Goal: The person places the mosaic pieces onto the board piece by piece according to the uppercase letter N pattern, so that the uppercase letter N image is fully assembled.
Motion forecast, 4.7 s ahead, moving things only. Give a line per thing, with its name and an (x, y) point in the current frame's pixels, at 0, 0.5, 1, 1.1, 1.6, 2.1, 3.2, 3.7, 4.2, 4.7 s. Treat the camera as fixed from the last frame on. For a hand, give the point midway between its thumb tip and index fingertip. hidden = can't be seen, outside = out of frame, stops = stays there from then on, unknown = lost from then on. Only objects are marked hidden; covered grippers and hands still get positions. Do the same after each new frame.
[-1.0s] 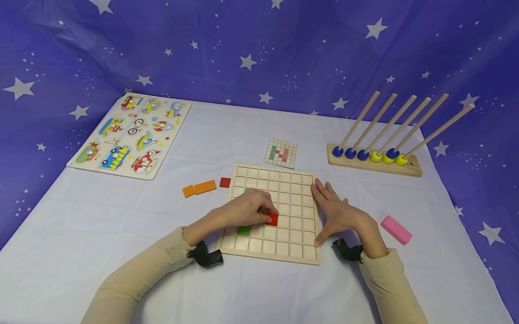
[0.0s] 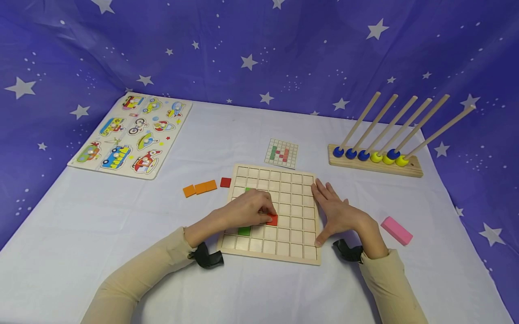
red square mosaic tile: (225, 183) (226, 183) (226, 183) (226, 182) (232, 172) (253, 190) (285, 234) stops
left hand: (273, 219) (248, 185) (222, 184) (222, 183) (231, 172) (251, 189) (283, 233) (277, 222) (228, 180) (193, 191)

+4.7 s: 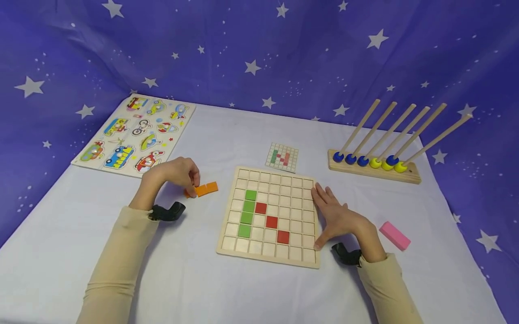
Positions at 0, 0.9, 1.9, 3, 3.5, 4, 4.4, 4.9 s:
orange square mosaic tile: (191, 192) (197, 173) (258, 180) (285, 224) stops
left hand: (195, 192) (195, 175) (256, 177) (286, 222) (284, 218) (263, 185) (223, 171) (215, 183)

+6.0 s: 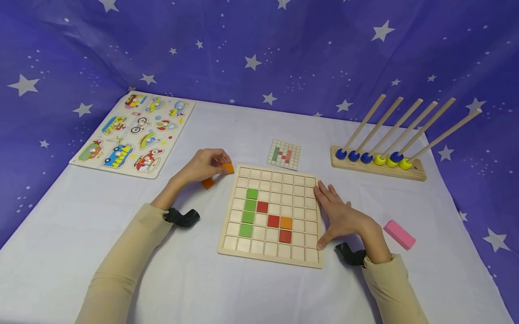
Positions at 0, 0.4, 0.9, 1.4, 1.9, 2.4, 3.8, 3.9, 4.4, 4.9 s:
orange square mosaic tile: (228, 168) (245, 171) (272, 182) (290, 204) (289, 210) stops
orange square mosaic tile: (208, 183) (208, 183) (208, 183) (208, 183) (208, 183) (208, 183) (209, 182) (210, 178) (229, 160) hidden
left hand: (226, 168) (243, 169) (271, 180) (289, 202) (289, 208) (288, 209) (205, 182) (205, 180) (228, 162) unknown

